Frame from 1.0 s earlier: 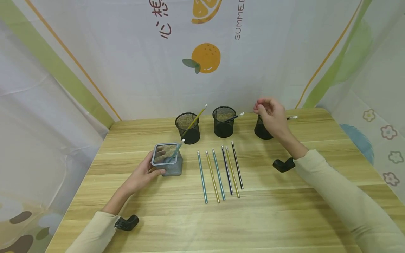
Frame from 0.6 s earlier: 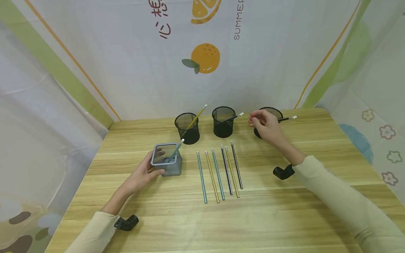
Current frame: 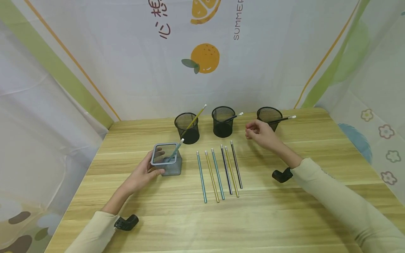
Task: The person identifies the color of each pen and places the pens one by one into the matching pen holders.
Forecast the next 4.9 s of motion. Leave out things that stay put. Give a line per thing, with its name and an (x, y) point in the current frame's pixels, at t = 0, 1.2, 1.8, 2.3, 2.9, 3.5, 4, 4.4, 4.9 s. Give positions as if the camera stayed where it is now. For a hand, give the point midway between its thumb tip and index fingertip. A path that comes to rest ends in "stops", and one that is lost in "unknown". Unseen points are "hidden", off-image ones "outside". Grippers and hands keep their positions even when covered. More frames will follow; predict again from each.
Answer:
black pencil: (237, 165) (237, 165) (237, 165) (237, 165) (239, 164) (240, 164) (244, 161) (247, 158) (247, 151)
right hand: (244, 130) (235, 145) (231, 153) (234, 153) (235, 152) (234, 153) (239, 148) (242, 145) (244, 138)

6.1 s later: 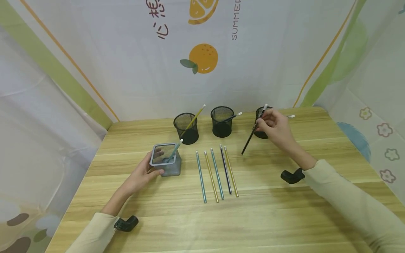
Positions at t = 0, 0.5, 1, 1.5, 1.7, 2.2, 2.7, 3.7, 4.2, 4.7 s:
black pencil: (254, 129) (263, 118) (277, 107) (286, 99) (293, 97) (305, 94) (305, 99) (276, 120) stops
right hand: (256, 119) (267, 110) (283, 98) (294, 89) (301, 87) (313, 88) (312, 94) (302, 96) (304, 100) (302, 109)

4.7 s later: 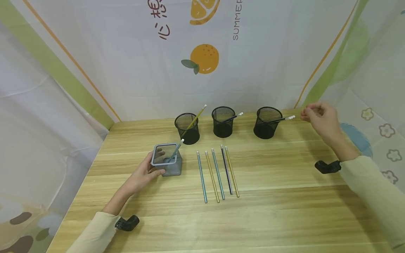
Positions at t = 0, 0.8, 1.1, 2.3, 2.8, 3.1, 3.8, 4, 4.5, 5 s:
right hand: (304, 109) (294, 124) (291, 130) (271, 145) (260, 142) (250, 144) (237, 149) (234, 150) (228, 155) (228, 158)

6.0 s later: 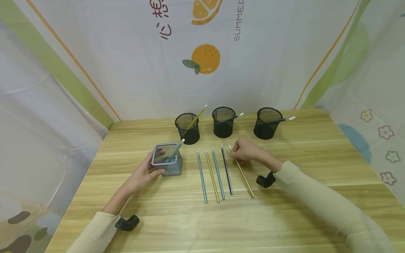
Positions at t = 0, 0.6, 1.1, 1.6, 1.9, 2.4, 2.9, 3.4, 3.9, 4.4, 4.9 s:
yellow pencil: (242, 171) (241, 161) (236, 155) (232, 144) (231, 139) (232, 132) (231, 122) (229, 112) (217, 109) (209, 111) (207, 113)
right hand: (233, 158) (235, 145) (234, 139) (234, 130) (236, 127) (238, 120) (238, 113) (234, 107) (224, 102) (216, 102) (214, 103)

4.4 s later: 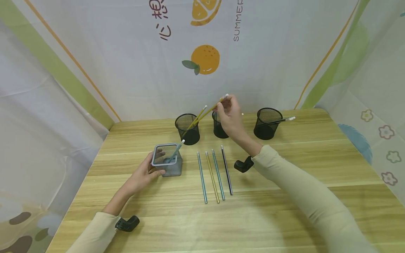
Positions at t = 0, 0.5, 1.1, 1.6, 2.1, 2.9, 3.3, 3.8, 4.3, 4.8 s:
yellow pencil: (208, 112) (206, 113) (202, 118) (191, 127) stops
right hand: (216, 102) (213, 104) (209, 109) (204, 130) (209, 138) (217, 146) (219, 149) (219, 154) (221, 158) (221, 159)

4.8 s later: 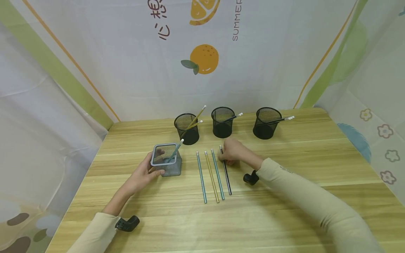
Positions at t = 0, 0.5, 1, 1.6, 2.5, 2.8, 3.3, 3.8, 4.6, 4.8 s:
dark blue pencil: (225, 170) (228, 169) (229, 170) (231, 170) (232, 161) (229, 157) (229, 137) (238, 112) (247, 102) (244, 105)
right hand: (221, 159) (222, 159) (222, 159) (223, 159) (225, 149) (223, 146) (228, 128) (242, 106) (250, 97) (246, 100)

